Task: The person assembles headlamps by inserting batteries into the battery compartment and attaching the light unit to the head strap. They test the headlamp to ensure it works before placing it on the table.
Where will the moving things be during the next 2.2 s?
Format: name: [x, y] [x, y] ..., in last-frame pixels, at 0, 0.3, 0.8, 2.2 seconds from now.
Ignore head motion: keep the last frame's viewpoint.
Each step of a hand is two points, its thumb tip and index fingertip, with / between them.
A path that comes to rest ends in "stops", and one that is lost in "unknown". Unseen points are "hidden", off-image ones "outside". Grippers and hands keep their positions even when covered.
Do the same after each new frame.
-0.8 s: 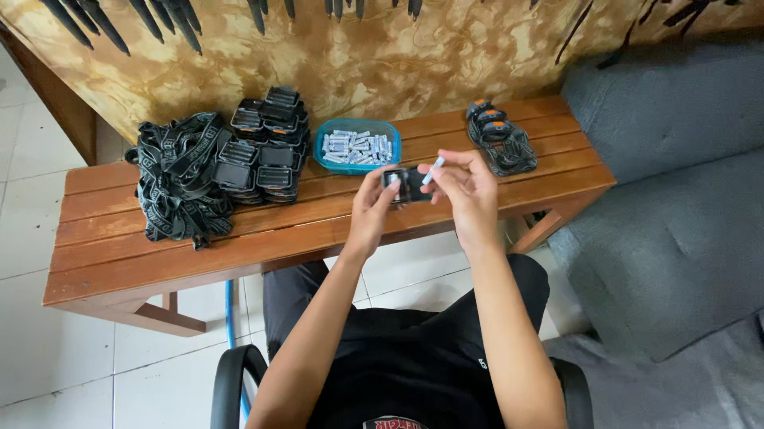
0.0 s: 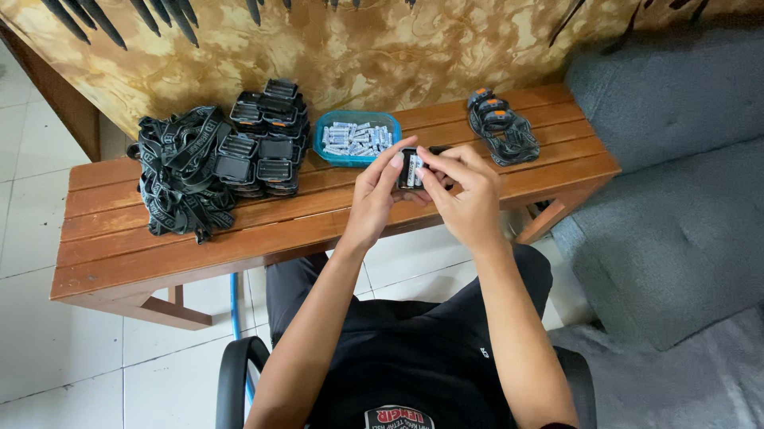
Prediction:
black headlamp unit: [421, 169] [422, 168] [413, 184] [410, 187]
left hand: [396, 158]/[414, 138] [399, 157]/[415, 138] [391, 159]/[416, 143] [401, 172]/[404, 173]
right hand: [422, 168]/[420, 147] [426, 172]/[421, 147] [424, 168]/[427, 158] [414, 185]/[416, 171]

